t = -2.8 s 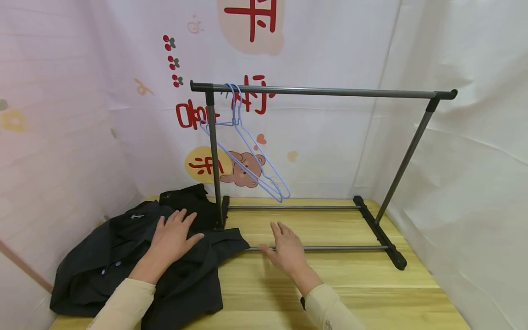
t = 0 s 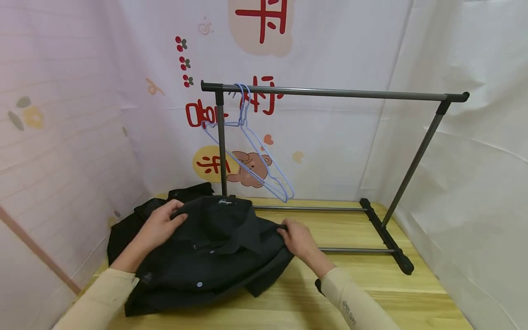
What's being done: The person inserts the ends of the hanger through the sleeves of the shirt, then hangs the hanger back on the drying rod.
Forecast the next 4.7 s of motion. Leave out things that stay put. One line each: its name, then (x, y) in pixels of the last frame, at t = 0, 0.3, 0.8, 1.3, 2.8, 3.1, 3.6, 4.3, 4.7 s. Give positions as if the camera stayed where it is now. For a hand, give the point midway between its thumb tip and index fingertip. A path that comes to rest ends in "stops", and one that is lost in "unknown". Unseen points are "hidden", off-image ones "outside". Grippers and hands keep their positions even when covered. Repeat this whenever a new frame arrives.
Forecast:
dark button-up shirt: (210, 255) (256, 252) (314, 258) (291, 275) (291, 269) (292, 269) (289, 271) (286, 270) (291, 270)
left hand: (186, 214) (234, 213) (282, 219) (251, 231) (266, 225) (269, 212) (249, 243) (255, 225) (265, 226)
right hand: (280, 231) (333, 221) (398, 213) (336, 251) (312, 230) (312, 225) (315, 229) (306, 231) (311, 230)

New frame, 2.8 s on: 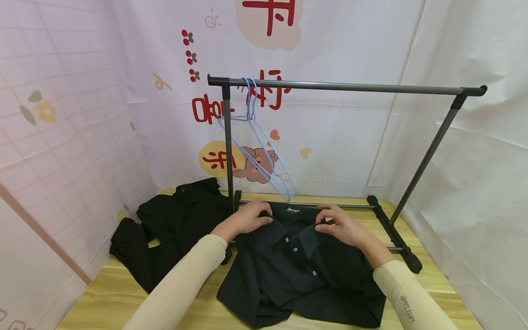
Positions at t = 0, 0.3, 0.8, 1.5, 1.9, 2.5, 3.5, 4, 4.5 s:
light blue wire hanger: (259, 144) (259, 144) (259, 144) (259, 144) (259, 144) (259, 144) (262, 144) (267, 133) (299, 126)
left hand: (272, 221) (274, 208) (255, 239) (261, 222) (270, 223) stops
right hand: (318, 228) (318, 222) (321, 226) (312, 228) (317, 228) (320, 220) (281, 153) (290, 146) (323, 144)

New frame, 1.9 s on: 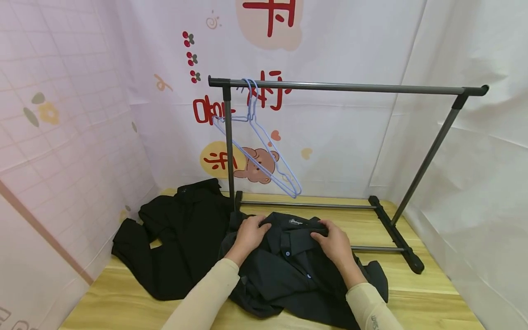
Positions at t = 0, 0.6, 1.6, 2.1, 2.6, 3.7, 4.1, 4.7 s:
light blue wire hanger: (262, 144) (262, 144) (263, 144) (267, 134) (299, 126) (358, 216) (344, 223) (316, 224)
left hand: (271, 223) (271, 221) (271, 222) (271, 222) (270, 220) (267, 218) (274, 215) (289, 219)
right hand: (318, 228) (320, 220) (282, 153) (290, 147) (324, 144) (405, 223) (389, 229) (353, 223)

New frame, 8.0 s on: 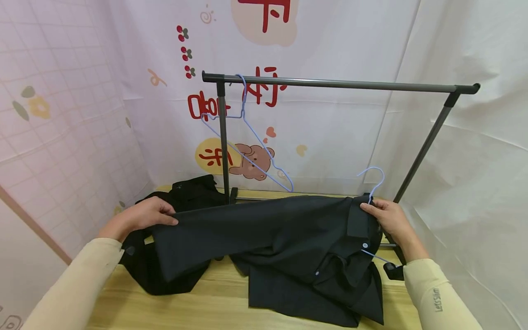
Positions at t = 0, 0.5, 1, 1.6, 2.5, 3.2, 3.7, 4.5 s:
dark button-up shirt: (305, 247) (303, 246) (300, 251) (288, 256) (278, 259) (279, 263) stops
light blue wire hanger: (366, 218) (368, 218) (353, 220) (331, 222) (309, 230) (295, 230) (285, 225) (282, 220)
left hand: (171, 223) (121, 213) (132, 226) (266, 208) (232, 233) (287, 217) (275, 216) (268, 213)
right hand: (365, 210) (366, 208) (353, 212) (324, 212) (304, 219) (290, 220) (323, 228) (321, 243)

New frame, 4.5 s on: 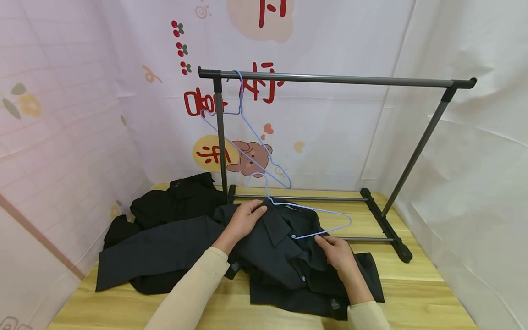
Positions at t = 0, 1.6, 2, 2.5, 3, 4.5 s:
light blue wire hanger: (280, 216) (276, 215) (280, 214) (288, 214) (290, 219) (308, 208)
left hand: (267, 209) (266, 209) (272, 207) (280, 214) (281, 216) (233, 201)

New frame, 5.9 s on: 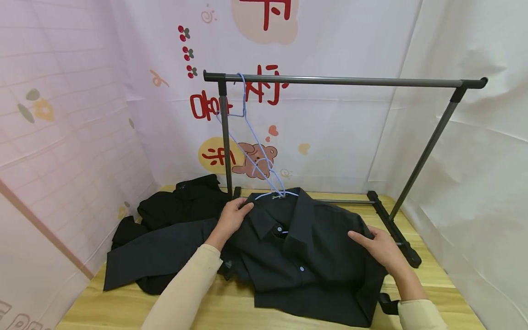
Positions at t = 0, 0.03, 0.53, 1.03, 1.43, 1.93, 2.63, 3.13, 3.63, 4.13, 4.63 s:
light blue wire hanger: (279, 205) (278, 203) (273, 198) (273, 198) (273, 199) (273, 201) (278, 207) (284, 215) (285, 217) (288, 219) (320, 213)
left hand: (253, 205) (252, 204) (247, 203) (246, 203) (247, 204) (247, 204) (253, 208) (260, 217) (261, 217) (265, 216) (242, 214)
right hand: (353, 234) (354, 236) (366, 245) (365, 288) (392, 279) (431, 245) (359, 234) (332, 221) (322, 226) (321, 230) (351, 234)

